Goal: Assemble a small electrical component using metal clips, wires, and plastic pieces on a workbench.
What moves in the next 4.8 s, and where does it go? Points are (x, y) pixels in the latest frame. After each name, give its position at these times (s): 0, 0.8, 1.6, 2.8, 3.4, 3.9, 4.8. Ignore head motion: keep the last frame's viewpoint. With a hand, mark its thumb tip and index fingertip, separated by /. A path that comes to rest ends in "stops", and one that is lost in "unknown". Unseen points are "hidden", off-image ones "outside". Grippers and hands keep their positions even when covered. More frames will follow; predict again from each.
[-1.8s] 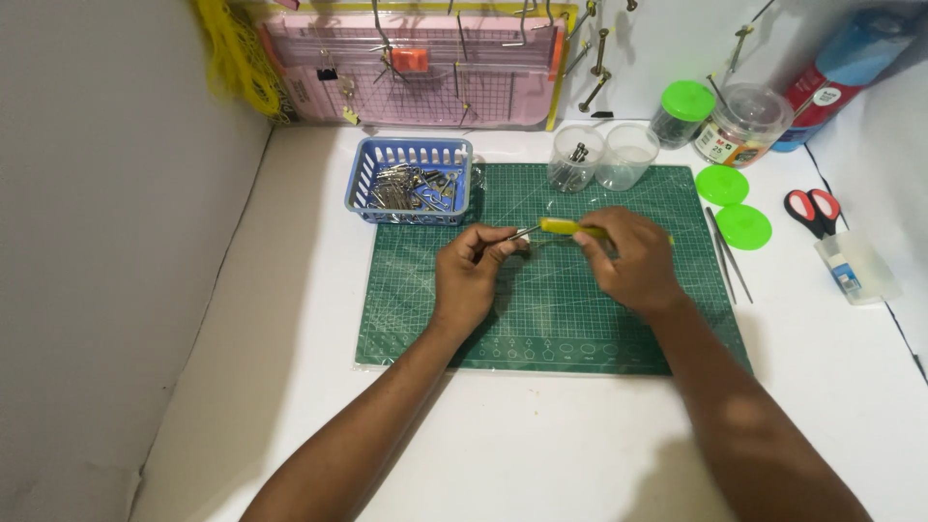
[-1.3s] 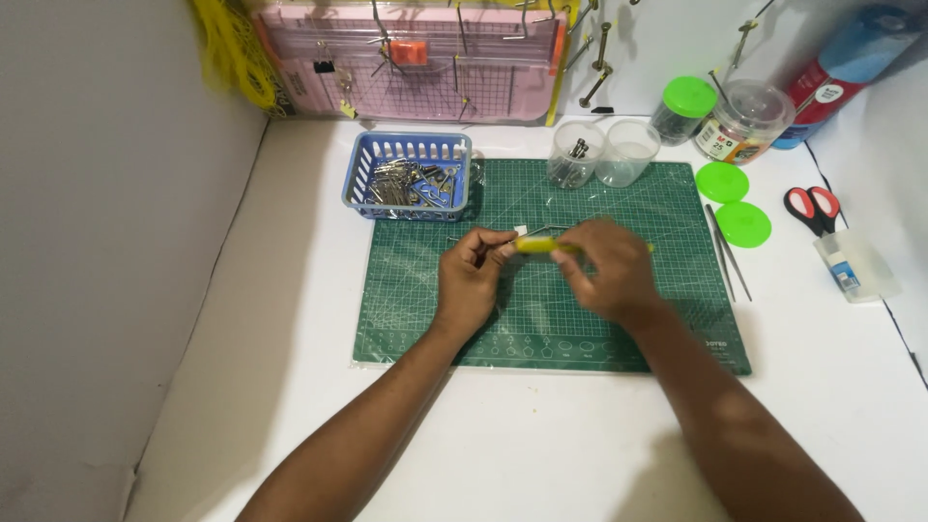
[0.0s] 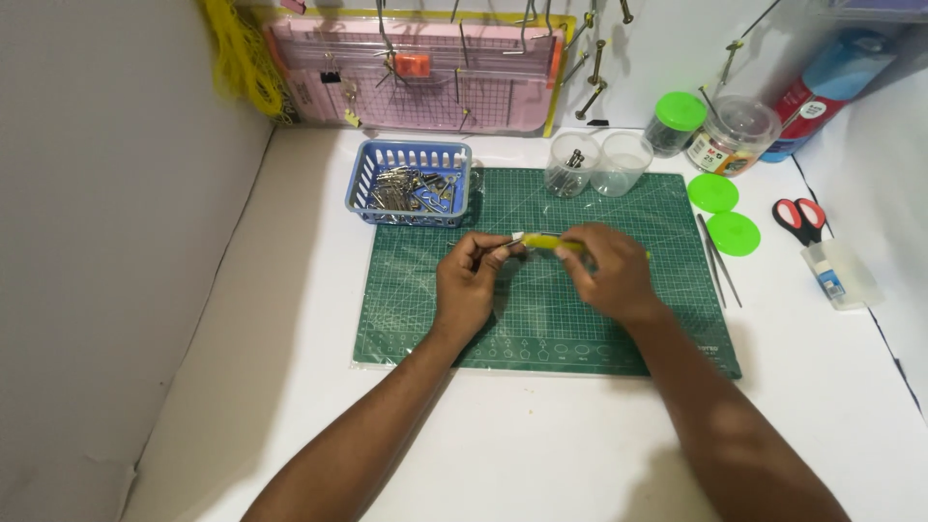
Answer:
yellow utility knife: (563, 244) (566, 237) (591, 231) (561, 257) (569, 262) (564, 262) (552, 251)
thin metal rod: (510, 244) (509, 242) (524, 243) (514, 249) (522, 255) (525, 269) (509, 253)
left hand: (505, 249)/(509, 245) (502, 248)/(506, 243) (506, 251)/(511, 244) (502, 250)/(510, 244) (507, 253)/(513, 247) (518, 257)/(519, 263) (511, 256)/(510, 245)
right hand: (560, 250)/(567, 236) (564, 246)/(570, 229) (588, 235)/(596, 220) (535, 274)/(545, 234) (537, 273)/(546, 245) (566, 265)/(548, 251) (554, 256)/(558, 244)

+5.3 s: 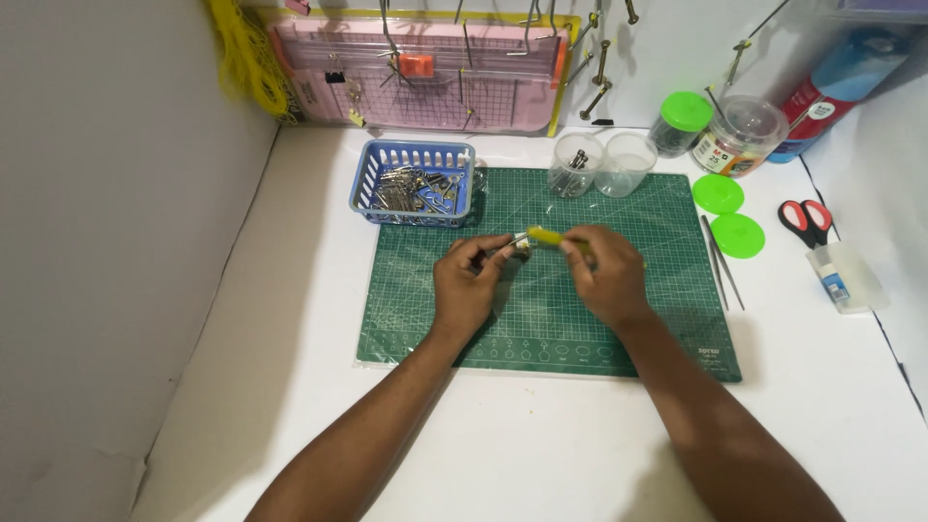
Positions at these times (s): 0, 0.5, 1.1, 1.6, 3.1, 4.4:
yellow utility knife: (563, 241) (592, 229) (572, 240) (596, 229) (582, 235) (578, 240)
right hand: (564, 245)/(568, 236) (593, 229)/(598, 224) (569, 239)/(571, 233) (600, 224)/(602, 221) (585, 230)/(583, 227) (571, 236)/(572, 231)

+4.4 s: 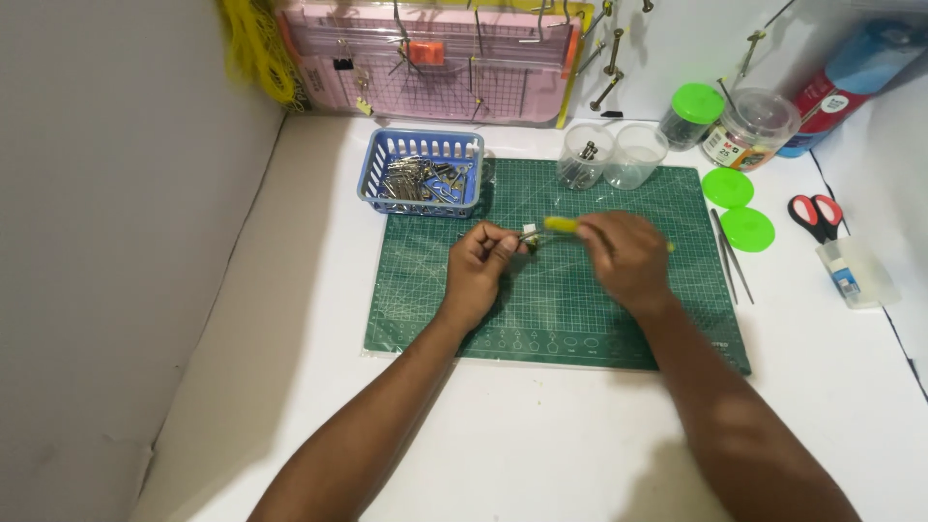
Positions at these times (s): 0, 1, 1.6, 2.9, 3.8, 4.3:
yellow utility knife: (586, 229) (573, 247) (573, 242) (564, 242) (596, 219) (581, 241)
thin metal rod: (528, 236) (529, 247) (546, 242) (532, 232) stops
left hand: (512, 237)/(516, 240) (523, 246)/(530, 243) (536, 259)/(537, 233) (514, 242)/(515, 237) stops
right hand: (578, 225)/(580, 220) (551, 259)/(560, 226) (572, 253)/(569, 243) (560, 240)/(566, 236) (599, 215)/(599, 215) (580, 235)/(582, 236)

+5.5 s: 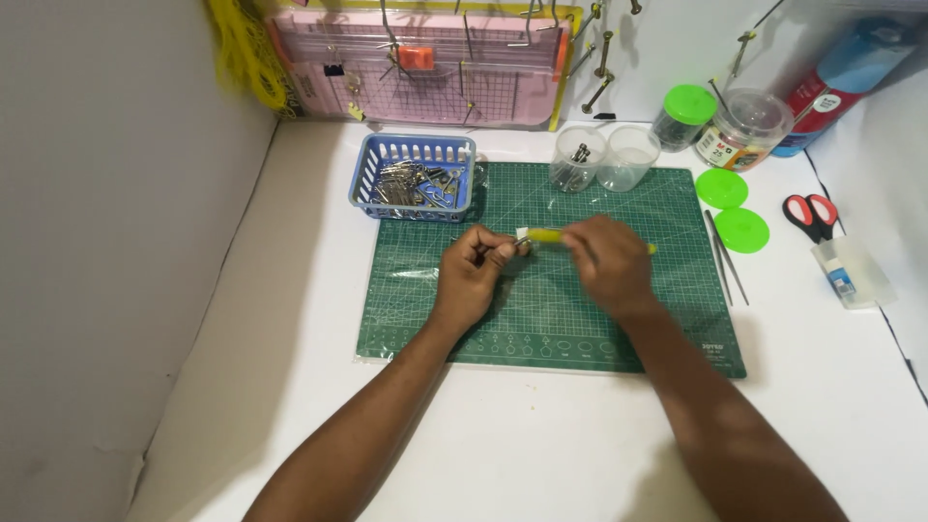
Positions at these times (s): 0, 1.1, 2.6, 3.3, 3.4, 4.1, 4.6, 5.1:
yellow utility knife: (568, 239) (560, 245) (563, 256) (609, 214) (586, 226) (604, 228) (595, 231) (594, 231)
thin metal rod: (519, 244) (515, 243) (523, 250) (525, 228) (543, 237) (551, 244) (550, 239) (542, 249)
left hand: (511, 246)/(510, 249) (512, 248)/(512, 249) (525, 261)/(521, 231) (514, 233)/(516, 213) (531, 255)/(535, 234) (531, 261)/(533, 233) (531, 257)/(531, 247) (531, 261)/(533, 246)
right hand: (567, 237)/(570, 233) (556, 242)/(559, 237) (553, 261)/(551, 244) (580, 224)/(584, 211) (559, 237)/(562, 224) (570, 232)/(569, 225) (564, 242)/(566, 217) (557, 245)/(558, 237)

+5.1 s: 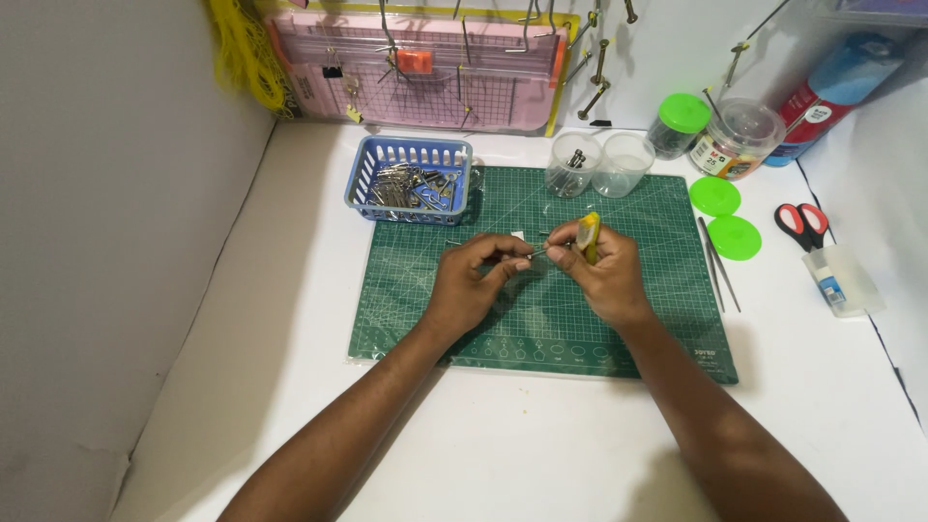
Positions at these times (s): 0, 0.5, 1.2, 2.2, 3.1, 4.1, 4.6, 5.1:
yellow utility knife: (589, 236) (588, 236) (573, 225) (545, 255) (570, 237) (548, 256) (547, 256) (573, 241)
thin metal rod: (536, 254) (537, 256) (534, 240) (536, 240) (528, 246) (517, 242) (513, 249) (519, 242)
left hand: (526, 265)/(527, 250) (529, 266)/(530, 253) (523, 267)/(522, 257) (518, 270)/(513, 260) (515, 267)/(508, 259) (507, 258)/(498, 253) (511, 251)/(504, 250) (504, 248)/(500, 249)
right hand: (551, 250)/(553, 242) (552, 249)/(554, 240) (580, 227)/(584, 217) (548, 257)/(551, 240) (573, 237)/(574, 223) (553, 257)/(555, 241) (554, 258)/(557, 246) (577, 241)/(581, 230)

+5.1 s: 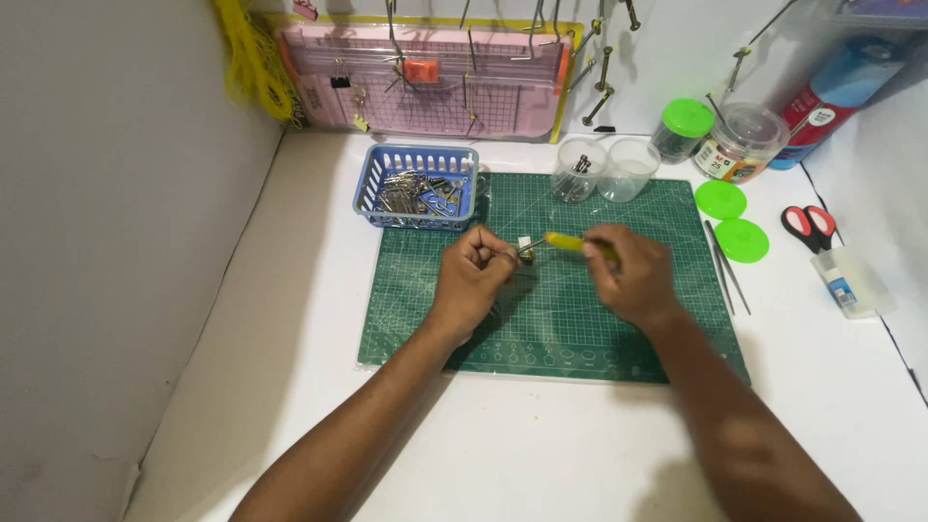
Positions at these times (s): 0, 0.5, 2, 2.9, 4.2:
thin metal rod: (528, 246) (528, 248) (536, 254) (537, 266) (535, 264)
left hand: (512, 253)/(509, 254) (512, 255)/(510, 256) (517, 263)/(515, 262) (530, 288)/(525, 277) (531, 284)/(526, 273)
right hand: (586, 245)/(589, 234) (584, 247)/(589, 240) (601, 239)/(608, 223) (578, 251)/(585, 233) (576, 249)/(575, 233)

